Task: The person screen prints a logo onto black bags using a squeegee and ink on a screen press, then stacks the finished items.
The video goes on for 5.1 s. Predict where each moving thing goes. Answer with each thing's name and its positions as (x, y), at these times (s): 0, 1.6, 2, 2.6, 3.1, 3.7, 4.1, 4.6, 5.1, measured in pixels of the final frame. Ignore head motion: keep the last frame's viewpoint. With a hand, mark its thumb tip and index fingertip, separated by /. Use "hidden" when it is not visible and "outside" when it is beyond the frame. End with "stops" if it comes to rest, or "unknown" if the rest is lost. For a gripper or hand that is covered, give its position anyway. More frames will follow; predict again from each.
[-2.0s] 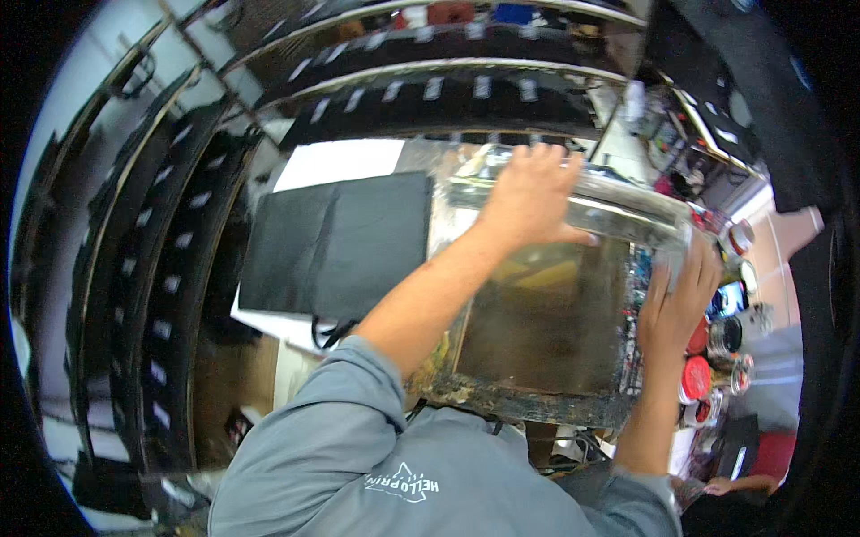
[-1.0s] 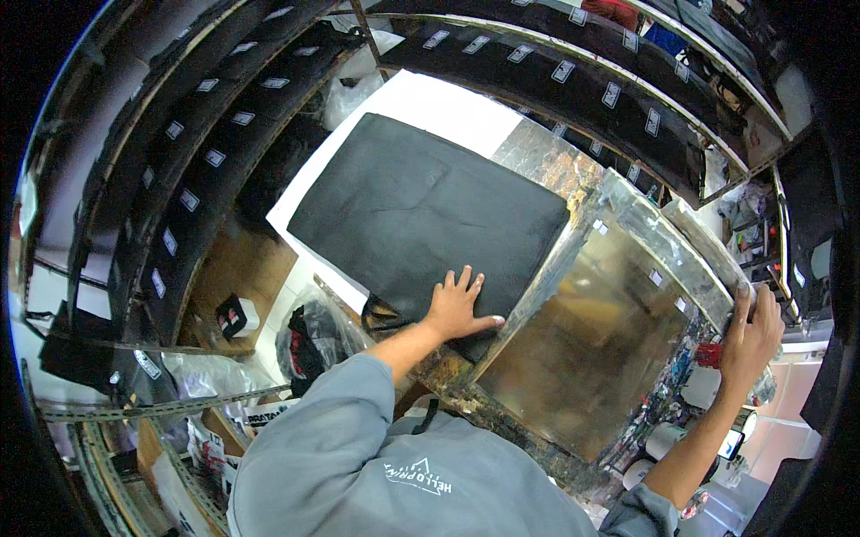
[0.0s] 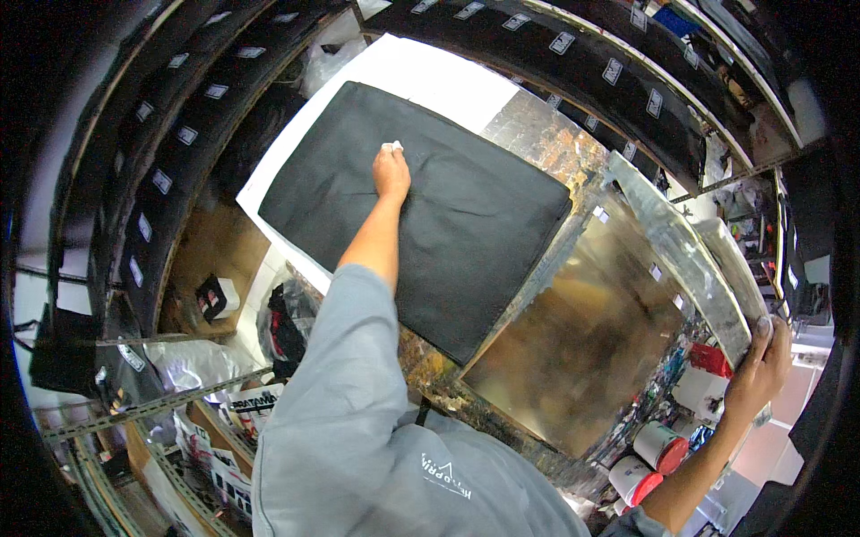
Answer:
black tote bag: (414, 215) (567, 322) (494, 250) stops
screen printing frame: (679, 252) (707, 283) (724, 279) (638, 341) (620, 323) (610, 315) stops
wooden squeegee: (736, 273) (745, 268) (757, 273) (667, 329) (616, 343) (625, 291) (635, 278) (626, 287) (593, 333)
left hand: (409, 150)/(403, 150) (597, 364)/(621, 312) (615, 348)/(624, 293) (493, 287)/(558, 301) (477, 306)/(509, 331) (472, 310)/(497, 331) (537, 331)/(516, 328) (605, 276)/(601, 253) (567, 325)/(562, 303)
right hand: (765, 323)/(774, 317) (760, 306)/(766, 320) (770, 294)/(771, 314) (664, 352)/(695, 341) (619, 373)/(644, 356) (627, 314)/(648, 296) (640, 301)/(651, 290) (642, 319)/(649, 311) (613, 363)/(621, 355)

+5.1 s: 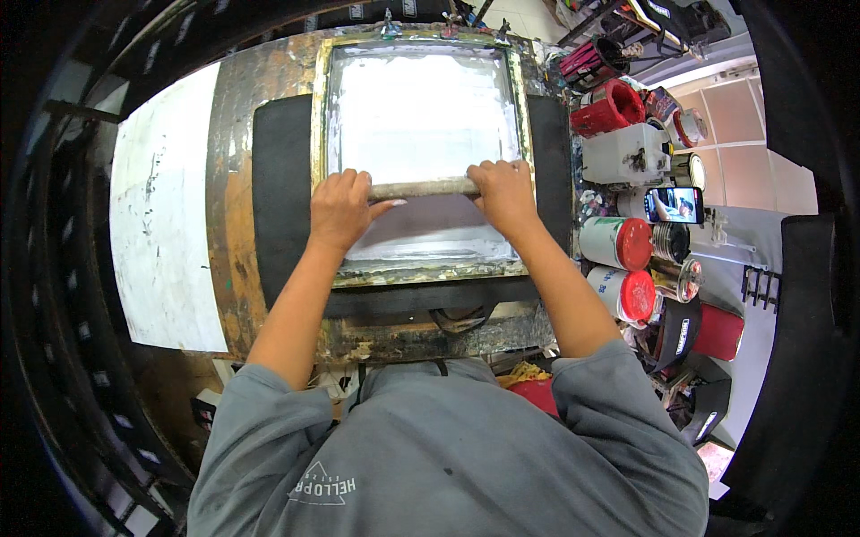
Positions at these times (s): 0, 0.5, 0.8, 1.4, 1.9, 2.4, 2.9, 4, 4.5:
black tote bag: (282, 201) (282, 201) (282, 201) (282, 201) (282, 201) (282, 201) (282, 201) (311, 200) (161, 175)
screen printing frame: (423, 158) (423, 158) (423, 158) (430, 162) (455, 109) (454, 33) (437, 62) (432, 58) (419, 66)
wooden squeegee: (423, 189) (419, 223) (419, 246) (427, 242) (431, 56) outside (419, 16) (422, 13) (413, 23)
left hand: (389, 205)/(359, 194) (390, 246)/(356, 208) (348, 289)/(311, 255) (338, 292)/(300, 249) (356, 154)/(185, 19) (430, 75)/outside (312, 268)/(277, 246) (123, 216)/(123, 196) unknown
right hand: (478, 196)/(477, 183) (475, 232)/(473, 208) (466, 254)/(460, 231) (472, 261)/(474, 228) (499, 65)/(558, 66) outside/(559, 1) (477, 2)/(530, 14) (473, 3)/(532, 12) (466, 10)/(522, 14)

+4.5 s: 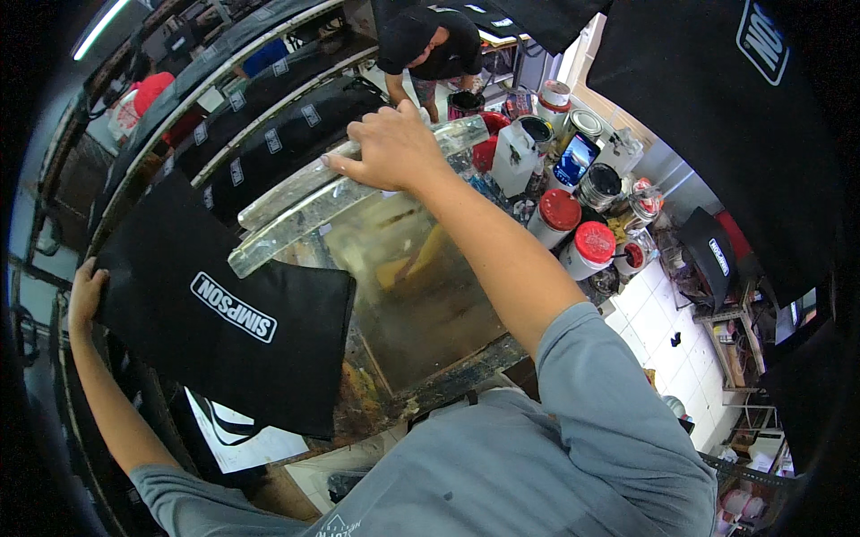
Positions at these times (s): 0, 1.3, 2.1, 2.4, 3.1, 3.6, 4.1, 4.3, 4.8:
black tote bag: (226, 320) (216, 284) (211, 287) (188, 301) (293, 356) (421, 316) stops
screen printing frame: (352, 195) (362, 203) (362, 203) (359, 201) (372, 186) (364, 192) (348, 198) (339, 198) (355, 196)
wooden squeegee: (320, 179) (328, 185) (329, 186) (330, 186) (339, 169) (335, 176) (332, 179) (328, 182) (334, 178)
left hand: (103, 272)/(101, 261) (111, 232)/(107, 220) (98, 253)/(90, 239) (55, 287)/(47, 277) (166, 394)/(173, 390) (330, 394)/(324, 391) stops
right hand: (332, 162)/(362, 141) (344, 177)/(379, 155) (345, 176)/(377, 151) (345, 173)/(379, 153) (351, 157)/(387, 140) (351, 165)/(379, 143) (358, 160)/(390, 142) (360, 158)/(387, 140) (366, 159)/(394, 139)

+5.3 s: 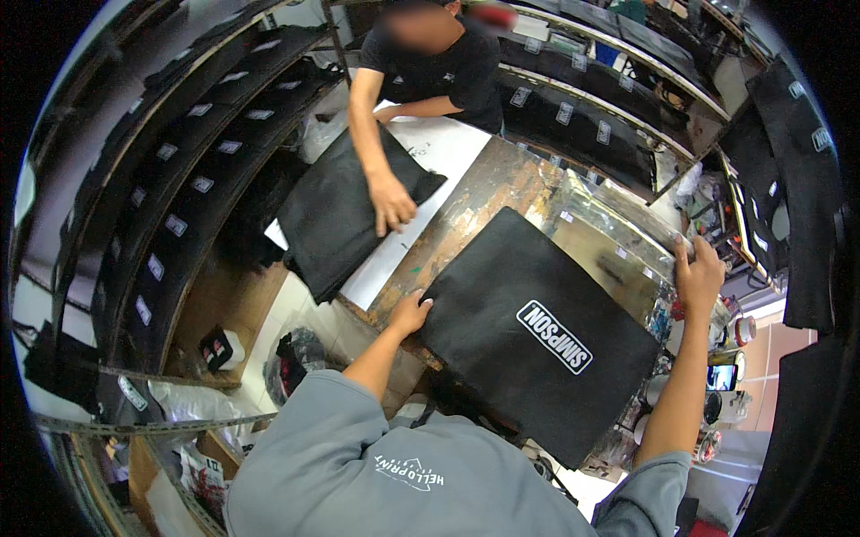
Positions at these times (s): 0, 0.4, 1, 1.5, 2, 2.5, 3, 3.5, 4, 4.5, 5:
screen printing frame: (625, 228) (622, 234) (615, 230) (615, 234) (613, 229) (619, 242) (641, 265) stops
wooden squeegee: (645, 219) (648, 219) (642, 229) (646, 232) (642, 228) (637, 228) (643, 238) stops
stack of black bags: (352, 208) (352, 208) (339, 210) (330, 221) (358, 227) (374, 224) stops
left hand: (431, 301)/(422, 289) (426, 293)/(409, 291) (297, 265)/(316, 271) (314, 283)/(300, 292) (347, 286)/(322, 296) (370, 313)/(357, 316) (455, 312)/(453, 302) stops
right hand: (678, 242)/(695, 241) (684, 243)/(700, 241) (682, 257)/(696, 256) (675, 254)/(691, 252) (672, 253)/(687, 250) (664, 254)/(683, 261) (656, 253)/(675, 261) (652, 255)/(671, 263) (654, 253)/(673, 260) (657, 249)/(676, 253) (659, 249)/(678, 253)

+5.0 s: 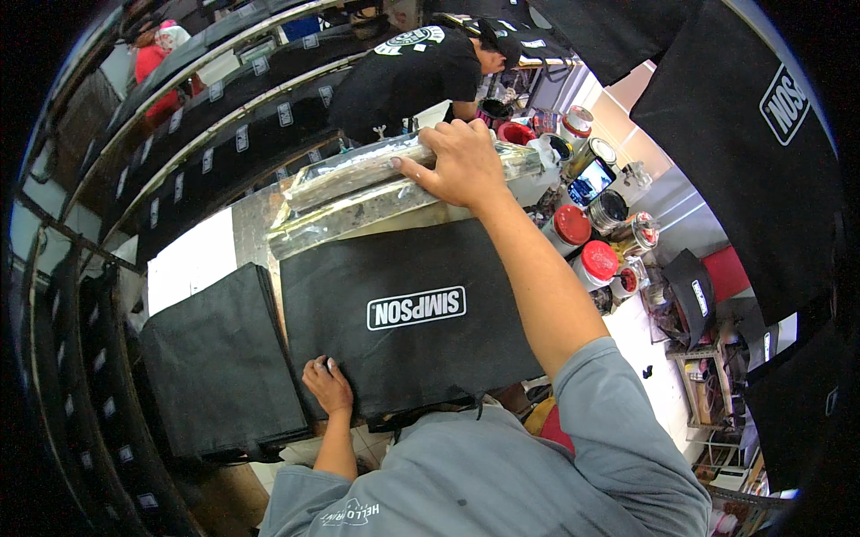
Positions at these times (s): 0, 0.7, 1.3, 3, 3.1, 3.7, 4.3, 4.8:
screen printing frame: (400, 195) (392, 197) (399, 234) (401, 237) (401, 237) (395, 231) stops
wooden squeegee: (376, 169) (377, 179) (402, 261) (381, 188) (384, 185) (381, 146) (366, 165) (381, 202)
left hand: (330, 362)/(322, 358) (329, 342)/(322, 341) (325, 341)/(354, 328) (326, 341)/(353, 329) (327, 340)/(353, 328) (328, 337)/(355, 326) (325, 342)/(352, 333) (325, 333)/(351, 322)
right hand: (399, 165)/(427, 144) (404, 176)/(434, 159) (442, 259)/(434, 237) (419, 198)/(422, 173) (420, 198)/(425, 173) (411, 161)/(418, 140) (395, 167)/(390, 146) (415, 205)/(410, 184)

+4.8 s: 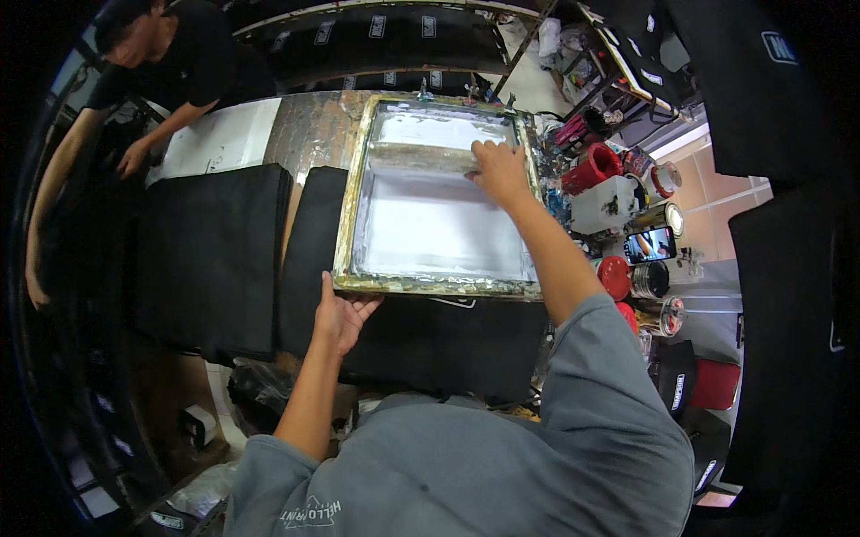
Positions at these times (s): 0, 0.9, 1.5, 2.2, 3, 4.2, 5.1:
black tote bag: (423, 336) (423, 336) (423, 336) (419, 301) (341, 293) (223, 48) (223, 48)
screen printing frame: (441, 199) (465, 198) (477, 174) (469, 175) (428, 145) (432, 122) (431, 139)
wooden squeegee: (441, 158) (447, 245) (464, 120) (463, 124) (455, 106) (488, 95) (459, 95)
left hand: (325, 270)/(356, 267) (301, 232)/(342, 224) (296, 341)/(287, 344) (296, 321)/(300, 323) (235, 285)/(238, 285) (378, 377)/(368, 362) (286, 277)/(256, 256)
right hand: (473, 178)/(478, 154) (472, 244)/(492, 223) (477, 121)/(522, 117) (478, 120)/(524, 122) (496, 108)/(537, 111) (545, 91)/(566, 96) (512, 100)/(547, 100)

